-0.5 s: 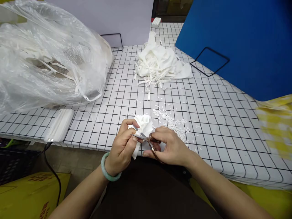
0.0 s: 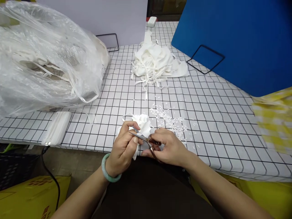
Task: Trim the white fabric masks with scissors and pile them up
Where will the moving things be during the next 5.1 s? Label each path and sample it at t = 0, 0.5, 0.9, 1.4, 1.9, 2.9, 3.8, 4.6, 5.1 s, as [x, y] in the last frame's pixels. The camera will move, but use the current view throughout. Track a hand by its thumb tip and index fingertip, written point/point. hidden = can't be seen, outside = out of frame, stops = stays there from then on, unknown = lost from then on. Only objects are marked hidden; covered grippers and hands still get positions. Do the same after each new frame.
metal scissors: [147, 140] [178, 141] [181, 133] [152, 115] [139, 108] [142, 113] [141, 132] [147, 140] [147, 139]
white fabric mask: [141, 127] [135, 127] [135, 132] [132, 133] [132, 131] [136, 131] [134, 124] [138, 124] [137, 123]
left hand: [135, 137]/[143, 146] [175, 131]/[175, 142] [128, 116]/[136, 112] [113, 102]/[118, 104] [74, 141]/[88, 140] [131, 127]/[130, 124] [119, 125]/[131, 133] [135, 135]/[142, 140] [138, 136]/[145, 142]
right hand: [140, 152]/[159, 151] [169, 144]/[183, 153] [169, 139]/[172, 139] [138, 121]/[144, 117] [126, 117]/[132, 114] [129, 119]/[135, 117] [126, 142]/[128, 138] [139, 152]/[157, 150] [139, 151]/[158, 151]

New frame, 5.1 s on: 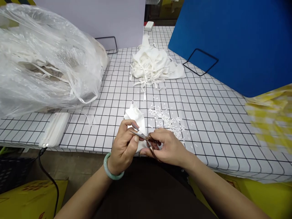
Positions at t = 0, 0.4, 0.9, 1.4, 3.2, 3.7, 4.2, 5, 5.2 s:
metal scissors: [146, 139] [170, 138] [167, 130] [173, 18] hidden hidden [154, 130] stops
white fabric mask: [136, 123] [132, 119] [131, 130] [145, 63] [151, 60] stops
bunch of white fabric masks: hidden hidden hidden hidden [44, 72] outside [80, 107] [74, 98] [75, 100]
white fabric mask: hidden hidden hidden hidden hidden hidden hidden [105, 102] [111, 117]
left hand: [137, 135]/[144, 141] [164, 130]/[167, 139] [129, 131]/[124, 124] [146, 48]/[147, 36] [11, 58]/[8, 59] outside [89, 135]/[88, 117] [101, 110]/[101, 95] [96, 115]/[96, 116]
right hand: [138, 150]/[156, 150] [157, 144]/[175, 151] [152, 140]/[156, 130] [155, 50]/[156, 46] unknown

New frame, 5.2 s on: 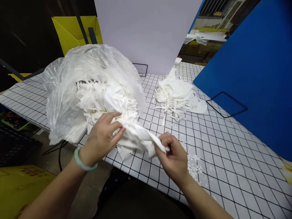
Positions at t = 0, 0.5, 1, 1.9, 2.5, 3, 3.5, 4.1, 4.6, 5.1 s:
metal scissors: [169, 158] [169, 158] [169, 158] [169, 158] [169, 158] [169, 158] [171, 153] [185, 160] [181, 167] [185, 176]
white fabric mask: [139, 135] [172, 175] [167, 150] [132, 143] [137, 152] [141, 146] [147, 139] [152, 145] [150, 148] [155, 149]
left hand: [126, 129]/[124, 129] [132, 144]/[138, 144] [134, 162]/[141, 153] [130, 140]/[128, 147] [142, 156]/[138, 163] unknown
right hand: [155, 144]/[161, 152] [203, 175]/[202, 171] [198, 139]/[191, 133] [137, 135]/[132, 131] [144, 157]/[136, 143] [168, 145]/[167, 150] [180, 154]/[175, 153] [171, 162]/[175, 154] [174, 179]/[180, 171] [179, 185]/[193, 192]

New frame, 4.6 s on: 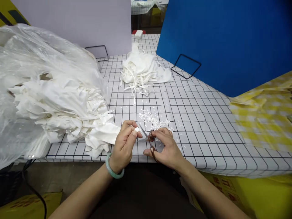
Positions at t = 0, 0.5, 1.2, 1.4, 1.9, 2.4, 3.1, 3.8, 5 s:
metal scissors: [148, 137] [155, 140] [155, 140] [158, 139] [175, 138] [158, 138] [99, 142] hidden [159, 141]
white fabric mask: [109, 133] [116, 131] [119, 132] [121, 132] [123, 133] [123, 138] [112, 144] [115, 142] [119, 138]
left hand: [135, 130]/[142, 138] [143, 133]/[145, 144] [146, 137]/[150, 146] [150, 136]/[153, 145] [158, 139]/[163, 147] [97, 135]/[104, 133] [111, 143]/[117, 142] [116, 135]/[122, 145] [147, 138]/[152, 144]
right hand: [143, 150]/[149, 141] [148, 153]/[161, 153] [145, 153]/[161, 154] [148, 153]/[163, 155] [158, 148]/[162, 147] [153, 137]/[161, 136] [115, 142]/[124, 133] [108, 139]/[114, 130] [147, 153]/[162, 152]

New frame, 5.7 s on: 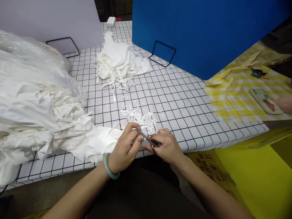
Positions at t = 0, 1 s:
metal scissors: [148, 139] [106, 97]
white fabric mask: [103, 142] [63, 112]
left hand: [140, 136]/[144, 141] [48, 118]/[48, 110]
right hand: [139, 147]/[156, 149] [85, 110]/[98, 105]

